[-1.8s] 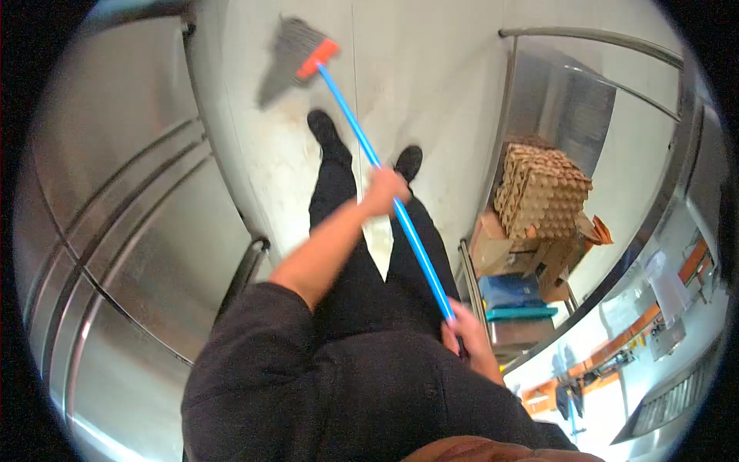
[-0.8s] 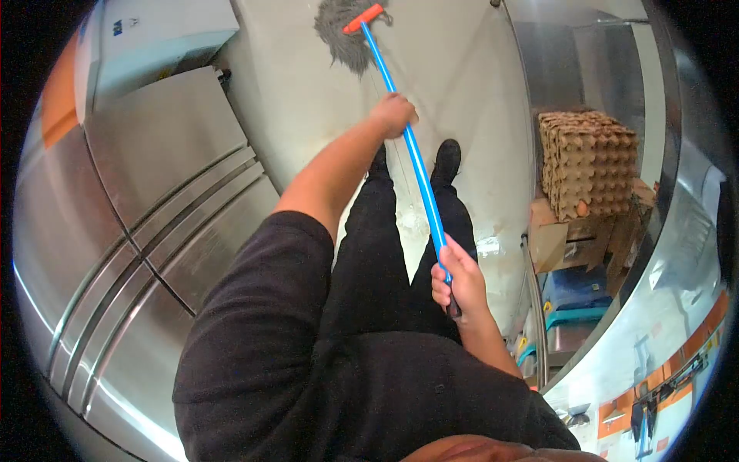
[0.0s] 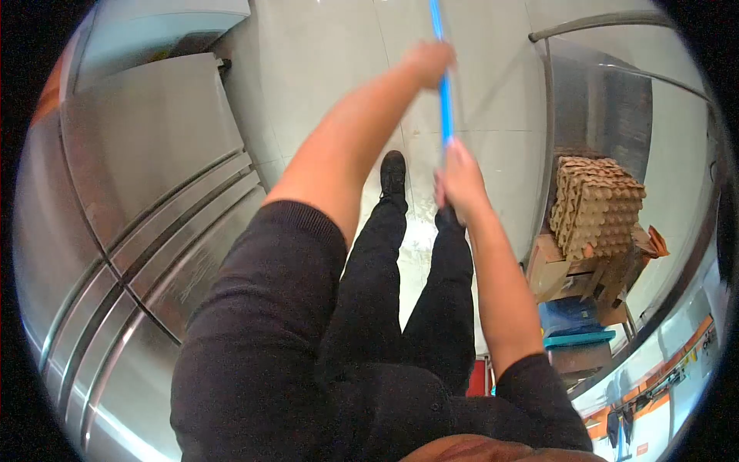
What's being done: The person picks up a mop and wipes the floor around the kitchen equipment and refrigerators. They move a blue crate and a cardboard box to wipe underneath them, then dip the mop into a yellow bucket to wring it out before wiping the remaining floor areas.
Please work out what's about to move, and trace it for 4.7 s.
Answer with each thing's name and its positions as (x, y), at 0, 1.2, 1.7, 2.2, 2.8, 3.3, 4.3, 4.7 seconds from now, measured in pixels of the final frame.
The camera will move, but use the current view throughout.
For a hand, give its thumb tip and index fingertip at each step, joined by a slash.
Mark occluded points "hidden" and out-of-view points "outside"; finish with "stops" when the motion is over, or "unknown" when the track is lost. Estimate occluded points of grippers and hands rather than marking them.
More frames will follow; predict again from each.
string mop with blue handle: (439, 29) (495, 139) (490, 315) (499, 317) (476, 323) (478, 281) (445, 291) (460, 309)
left hand: (434, 82)/(447, 67) (480, 155)/(491, 150) (465, 364)/(469, 358) (481, 350)/(481, 349) (452, 361)/(453, 361) (467, 304)/(467, 303) (438, 330)/(438, 327) (450, 346)/(450, 345)
right hand: (451, 153)/(441, 160) (461, 287)/(464, 266) (446, 422)/(444, 414) (460, 413)/(461, 405) (429, 423)/(423, 417) (445, 380)/(437, 379) (427, 400)/(423, 405) (417, 410)/(406, 418)

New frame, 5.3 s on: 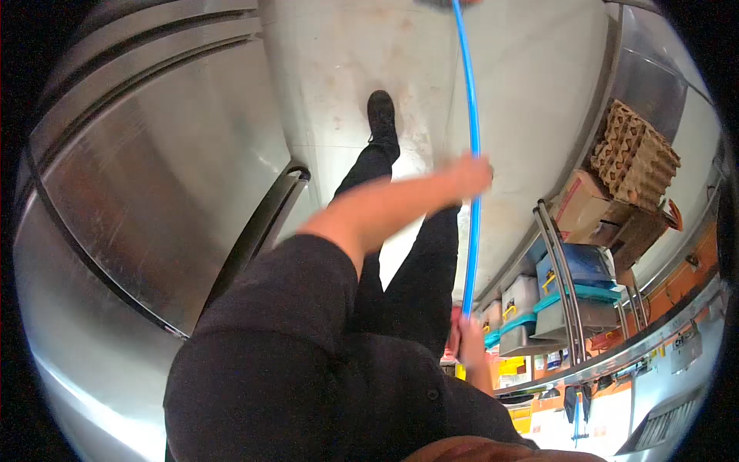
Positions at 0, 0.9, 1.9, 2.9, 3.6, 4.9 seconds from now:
string mop with blue handle: (475, 125) (395, 55) (334, 29) (448, 175) (420, 205) (498, 245)
left hand: (475, 187)/(473, 185) (402, 49)/(401, 48) (353, 71)/(359, 58) (460, 208)/(464, 207) (431, 255)/(428, 254) (497, 266)/(495, 264)
right hand: (464, 316)/(454, 321) (415, 174)/(417, 191) (368, 177)/(375, 198) (460, 323)/(453, 326) (409, 351)/(413, 348) (454, 340)/(446, 347)

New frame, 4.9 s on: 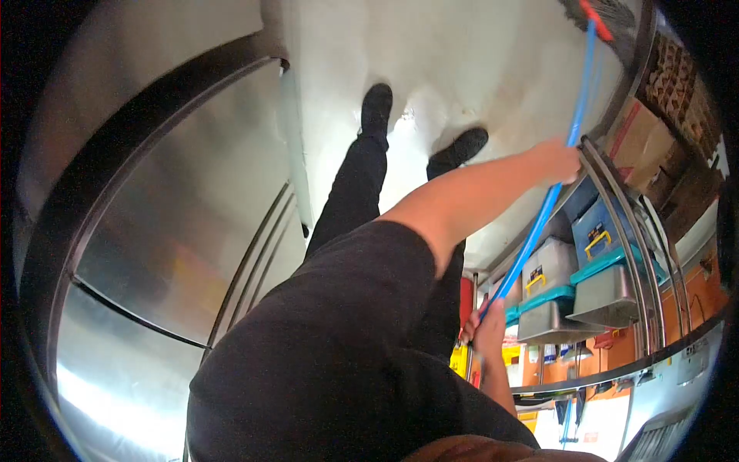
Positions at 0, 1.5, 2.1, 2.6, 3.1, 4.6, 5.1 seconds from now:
string mop with blue handle: (574, 133) (314, 131) (327, 128) (412, 176) (350, 113) (361, 411) (325, 406)
left hand: (563, 181)/(559, 178) (346, 165)/(345, 166) (353, 151)/(352, 148) (426, 223)/(428, 227) (375, 128)/(384, 117) unknown
right hand: (497, 304)/(480, 318) (398, 339)/(385, 337) (425, 326)/(412, 323) (449, 392)/(438, 384) (438, 341)/(420, 334) (417, 408)/(422, 417) (407, 418)/(408, 423)

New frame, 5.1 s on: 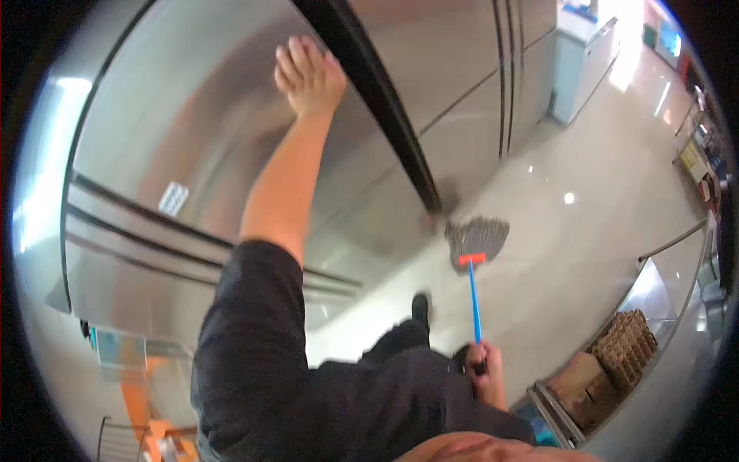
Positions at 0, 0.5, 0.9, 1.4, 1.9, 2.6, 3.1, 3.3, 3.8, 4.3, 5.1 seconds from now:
string mop with blue handle: (475, 298) (487, 311) (484, 307) (485, 304) (483, 306) (460, 304) (447, 283) (466, 328) (492, 373) (465, 350) (433, 412)
left hand: (329, 57)/(304, 40) (333, 58)/(310, 40) (337, 50)/(319, 36) (339, 54)/(314, 33) (326, 54)/(305, 38) (349, 78)/(342, 68) (437, 322)/(450, 323) (440, 371)/(441, 373) (464, 399)/(463, 399) (436, 380)/(437, 377) (408, 423)/(410, 424)
right hand: (481, 339)/(478, 345) (496, 358)/(489, 360) (493, 356)/(485, 357) (494, 357)/(485, 359) (493, 378)/(489, 376) (465, 381)/(466, 386) (435, 342)/(432, 343) (424, 391)/(423, 391) (440, 405)/(433, 401) (414, 392)/(407, 389) (378, 457)/(384, 451)

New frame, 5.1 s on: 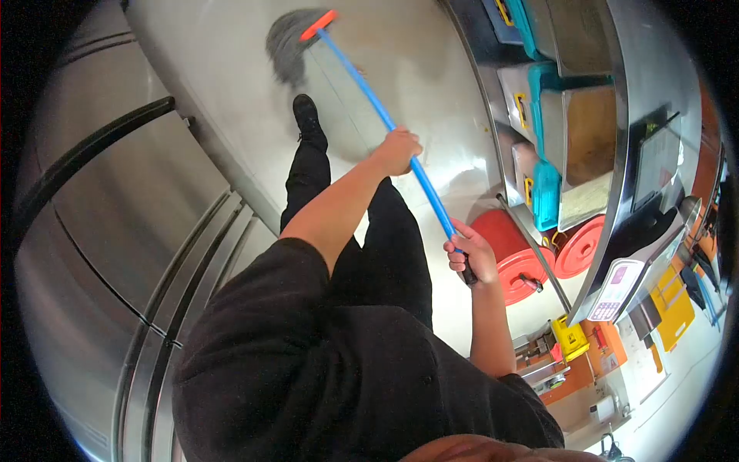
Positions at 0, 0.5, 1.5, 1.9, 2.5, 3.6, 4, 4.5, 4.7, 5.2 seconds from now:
string mop with blue handle: (383, 115) (446, 155) (410, 87) (403, 91) (412, 147) (450, 221) (423, 199) (417, 179) (432, 226) (447, 271)
left hand: (407, 162)/(408, 158) (433, 212)/(435, 212) (391, 107)/(392, 107) (378, 123)/(381, 126) (391, 218)/(390, 217) (411, 256)/(412, 260) (387, 252)/(388, 253) (380, 218)/(381, 215) (390, 262)/(391, 262) (411, 285)/(415, 284)
right hand: (453, 236)/(446, 219) (449, 300)/(444, 283) (373, 153)/(370, 157) (368, 173)/(366, 178) (381, 266)/(382, 267) (390, 303)/(373, 306) (369, 312)/(351, 326) (374, 300)/(364, 294) (375, 337)/(367, 331) (400, 357)/(397, 353)

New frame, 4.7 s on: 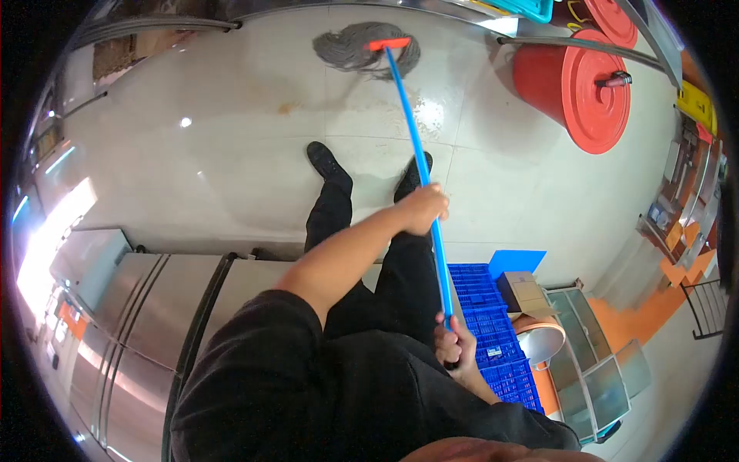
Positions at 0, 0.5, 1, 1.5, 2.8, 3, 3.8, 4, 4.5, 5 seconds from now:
string mop with blue handle: (418, 148) (477, 171) (534, 255) (475, 364) (482, 204) (521, 223) (216, 198) (173, 193) (252, 166) (364, 180)
left hand: (431, 215)/(430, 215) (474, 218)/(473, 214) (523, 267)/(534, 267) (535, 370)/(533, 370) (491, 255)/(503, 258) (517, 266)/(527, 269) (268, 204)/(263, 203) (207, 190)/(204, 184) (311, 179)/(317, 179) (420, 255)/(420, 253)
right hand: (456, 313)/(440, 313) (506, 315)/(492, 316) (555, 385)/(546, 378) outside (516, 321)/(505, 324) (520, 326)/(507, 332) (274, 271)/(287, 274) (220, 228)/(227, 224) (322, 235)/(341, 233) (428, 341)/(446, 357)

